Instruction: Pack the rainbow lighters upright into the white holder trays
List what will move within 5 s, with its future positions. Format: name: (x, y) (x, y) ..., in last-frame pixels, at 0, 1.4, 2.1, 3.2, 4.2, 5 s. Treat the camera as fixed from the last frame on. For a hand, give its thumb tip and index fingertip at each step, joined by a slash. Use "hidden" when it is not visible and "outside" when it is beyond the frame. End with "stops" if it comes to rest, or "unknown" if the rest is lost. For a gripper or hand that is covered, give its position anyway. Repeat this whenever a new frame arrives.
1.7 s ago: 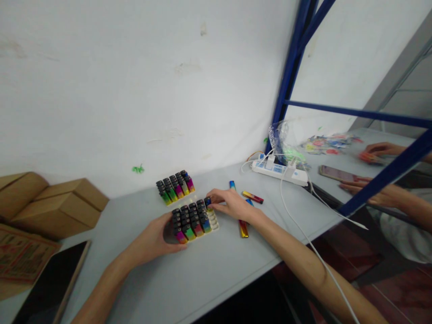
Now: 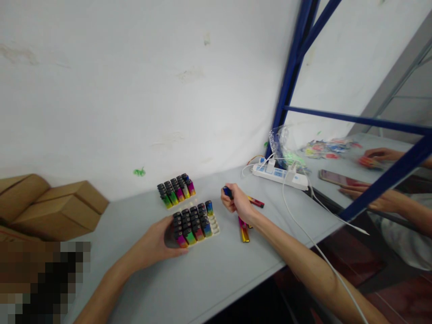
blue and gold lighter: (228, 193) (213, 209) stops
red and gold lighter: (256, 202) (256, 202) (256, 202) (240, 190) (228, 190) (237, 192)
right hand: (224, 183)/(229, 198) (210, 212)/(213, 215) (210, 214)/(216, 216) (233, 177)/(232, 182) (219, 190)/(217, 193) (232, 179)/(237, 195)

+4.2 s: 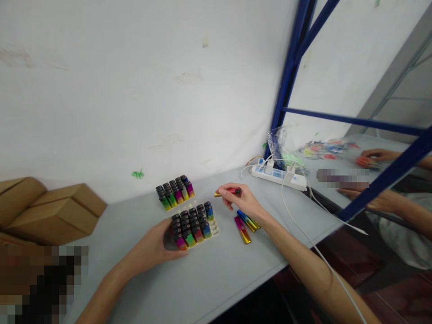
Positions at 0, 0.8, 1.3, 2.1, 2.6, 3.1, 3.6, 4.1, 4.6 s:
red and gold lighter: (227, 192) (237, 193) (236, 193) (216, 215) (212, 218) stops
blue and gold lighter: (253, 221) (253, 221) (253, 221) (253, 221) (253, 221) (253, 221) (252, 215) (232, 202) (232, 203)
right hand: (218, 191)/(216, 194) (231, 180)/(237, 197) (232, 184)/(236, 197) (214, 215)/(212, 214) (211, 222)/(211, 221) (229, 202)/(231, 203) (244, 210)/(246, 209) (230, 188)/(227, 207) (227, 194)/(232, 208)

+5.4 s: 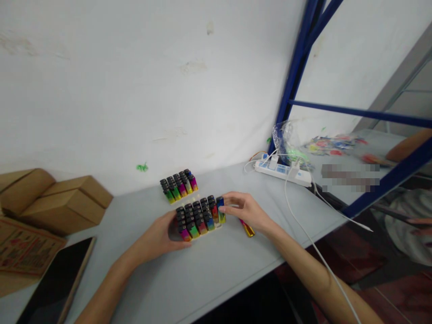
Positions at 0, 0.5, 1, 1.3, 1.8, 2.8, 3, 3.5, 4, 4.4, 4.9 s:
blue and gold lighter: (251, 215) (251, 215) (251, 215) (251, 215) (249, 199) (233, 197) (232, 194) (228, 206) (219, 215) (217, 217) (216, 219)
right hand: (219, 209)/(217, 205) (216, 217)/(215, 212) (216, 219)/(215, 213) (231, 211)/(233, 206) (244, 203)/(244, 204) (227, 186)/(234, 203) (230, 179)/(225, 200) (226, 205)/(222, 202) (219, 218)/(218, 213) (221, 223)/(219, 212) (240, 228)/(239, 220)

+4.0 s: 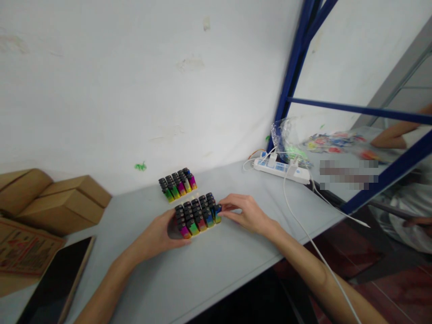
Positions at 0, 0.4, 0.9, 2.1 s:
pink and gold lighter: (243, 223) (243, 223) (241, 219) (241, 199)
right hand: (218, 216)/(217, 211) (220, 221)/(218, 210) (239, 225)/(238, 218) (231, 208)/(231, 212)

